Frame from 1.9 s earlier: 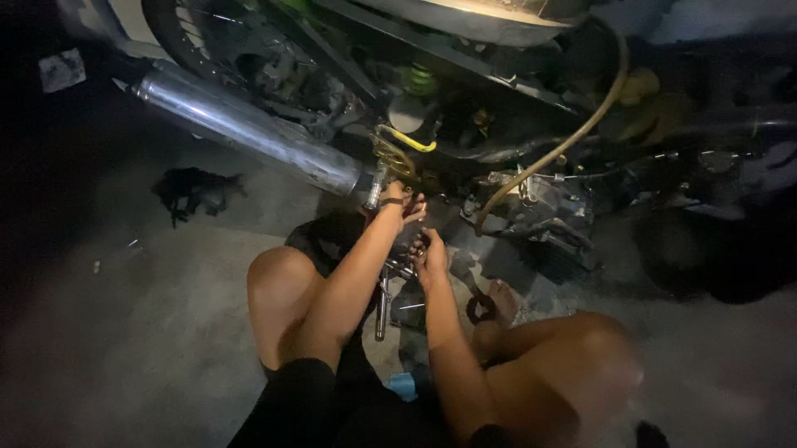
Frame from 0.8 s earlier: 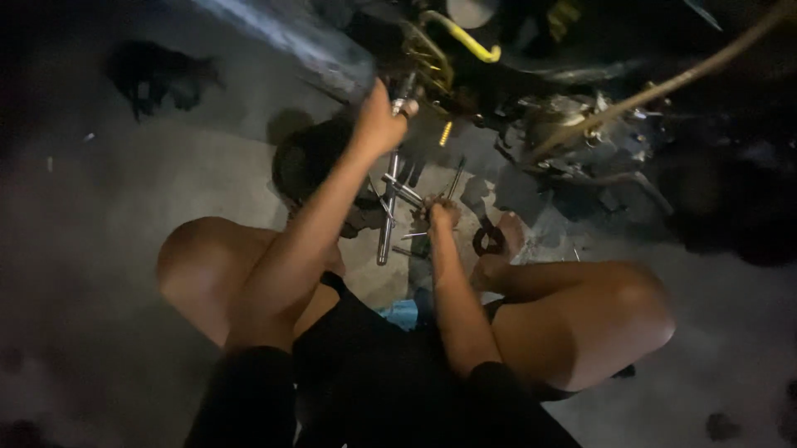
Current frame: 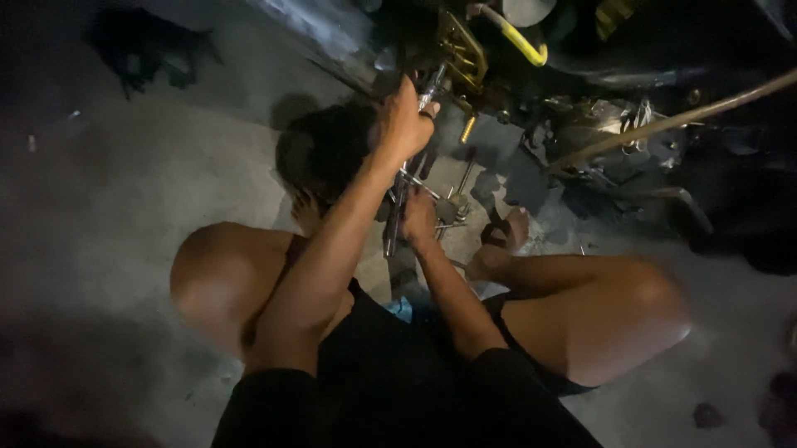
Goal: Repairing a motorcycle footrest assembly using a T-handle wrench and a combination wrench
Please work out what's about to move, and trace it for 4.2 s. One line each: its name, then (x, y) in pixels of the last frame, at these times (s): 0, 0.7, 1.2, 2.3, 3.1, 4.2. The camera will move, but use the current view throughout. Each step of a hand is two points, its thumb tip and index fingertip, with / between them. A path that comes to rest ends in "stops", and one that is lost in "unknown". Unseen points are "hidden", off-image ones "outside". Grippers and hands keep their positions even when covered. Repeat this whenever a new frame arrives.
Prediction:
gold footrest assembly: (453, 67) (458, 80) (464, 96) (474, 80) stops
silver combination wrench: (408, 202) (447, 188) (524, 112) (494, 94) (609, 129) (496, 96)
left hand: (431, 108)/(415, 81) (452, 100)/(434, 104) (467, 106)/(446, 60) (479, 110)/(472, 90) (477, 107)/(467, 96) (471, 106)/(463, 97)
right hand: (413, 207)/(413, 188) (462, 195)/(462, 188) (535, 130)/(521, 115) (497, 113)/(496, 124) (582, 132)/(566, 131) (502, 117)/(496, 111)

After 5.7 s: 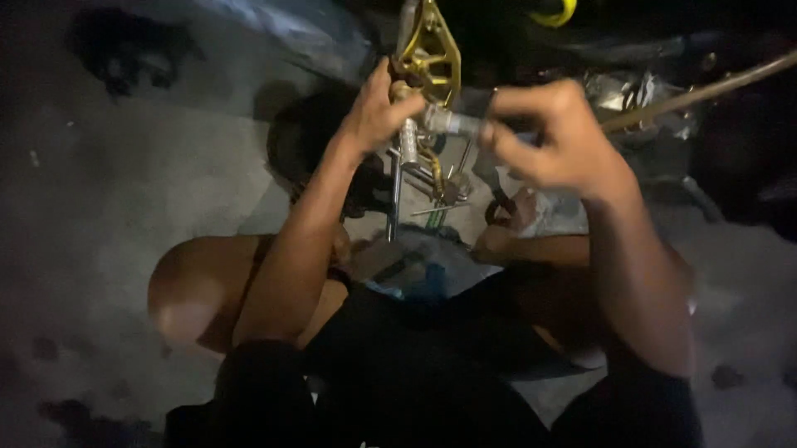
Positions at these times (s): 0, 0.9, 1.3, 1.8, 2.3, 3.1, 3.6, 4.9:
gold footrest assembly: (430, 75) (421, 87) (428, 76) (430, 75) (433, 70) (427, 72) (424, 57) (421, 50)
silver combination wrench: (463, 126) (419, 222) (453, 199) stops
long T-handle wrench: (437, 242) (437, 242) (437, 242) (430, 249) (430, 253) (484, 286) outside (548, 398)
left hand: (420, 103)/(419, 76) (404, 55)/(422, 52) (416, 34)/(423, 34) (421, 35)/(426, 33) (427, 35)/(432, 40) (422, 29)/(424, 33) (431, 57)/(412, 51) (413, 63)/(398, 56)
right hand: (486, 142)/(492, 145) (425, 224)/(428, 223) (425, 217)/(424, 225) (417, 224)/(417, 229) (419, 217)/(419, 216) (447, 214)/(456, 198) (516, 259)/(518, 243) (510, 253)/(501, 220)

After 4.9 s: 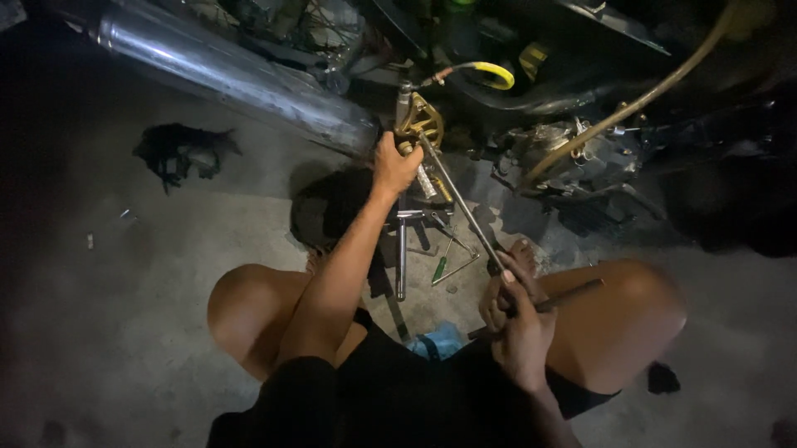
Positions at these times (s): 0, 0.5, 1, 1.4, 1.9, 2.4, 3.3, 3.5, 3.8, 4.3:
long T-handle wrench: (479, 234) (471, 239) (467, 240) (463, 243) (482, 237) (478, 233) (458, 239) (473, 237) (481, 239) (468, 238)
right hand: (508, 281)/(497, 254) (502, 281)/(491, 264) (493, 281)/(486, 274) (481, 287)/(479, 262) (506, 287)/(492, 254) (504, 277)/(492, 256) (474, 309)/(474, 257) (486, 287)/(489, 255) (497, 282)/(493, 256) (484, 276)/(483, 251)

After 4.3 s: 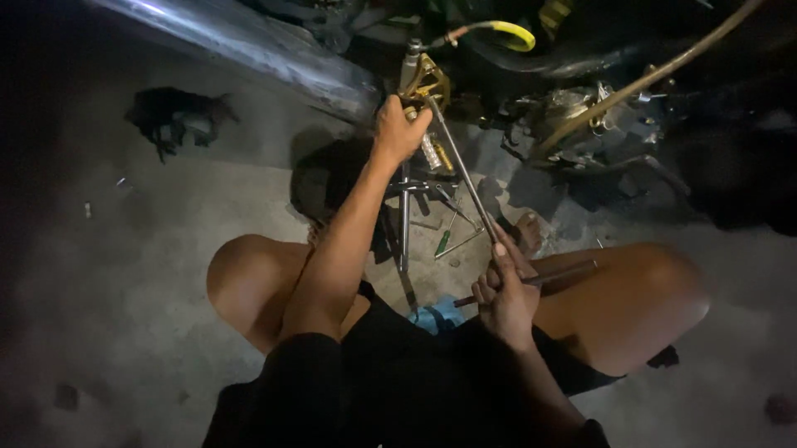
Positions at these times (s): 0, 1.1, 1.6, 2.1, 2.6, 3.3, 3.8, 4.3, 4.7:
left hand: (429, 112)/(407, 111) (417, 110)/(407, 104) (421, 103)/(409, 104) stops
right hand: (496, 248)/(495, 222) (517, 246)/(506, 222) (513, 245)/(508, 218) (513, 242)/(505, 231) (490, 258)/(496, 230) (508, 253)/(500, 237) (505, 258)/(495, 237) (504, 256)/(494, 238) (493, 254)/(488, 229)

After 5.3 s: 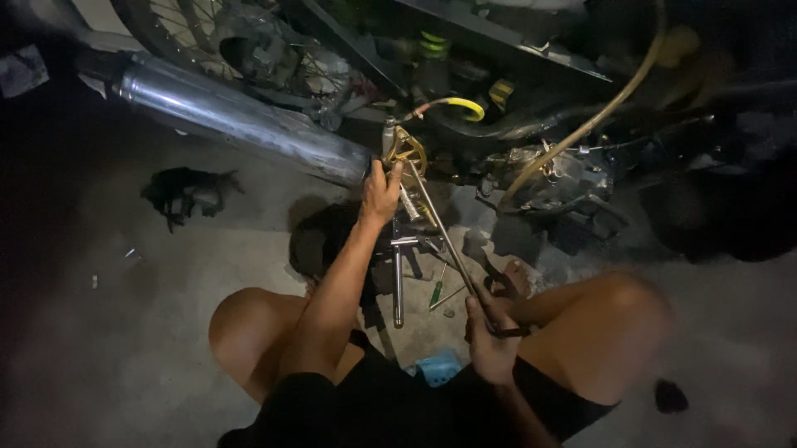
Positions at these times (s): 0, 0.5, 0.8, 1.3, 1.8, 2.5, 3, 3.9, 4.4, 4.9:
right hand: (469, 306)/(472, 285) (470, 301)/(473, 284) (472, 296)/(468, 277) (457, 307)/(457, 273) (464, 304)/(469, 282) (471, 298)/(473, 279) (482, 292)/(472, 268) (490, 285)/(481, 293) (470, 307)/(468, 285) (472, 292)/(467, 270)

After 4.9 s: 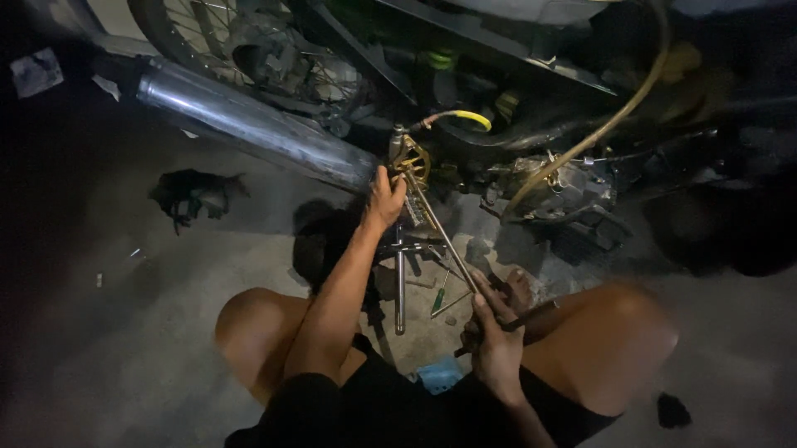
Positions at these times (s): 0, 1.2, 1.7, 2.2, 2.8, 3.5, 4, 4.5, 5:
long T-handle wrench: (458, 261) (452, 257) (455, 258) (450, 257) (455, 256) (447, 254) (450, 258) (441, 262) (446, 263)
right hand: (477, 299)/(472, 277) (475, 303)/(474, 284) (491, 297)/(490, 302) (476, 312)/(471, 285) (477, 295)/(469, 285) (464, 303)/(460, 292) (467, 301)/(466, 281) (456, 323)/(455, 282) (460, 309)/(460, 288)

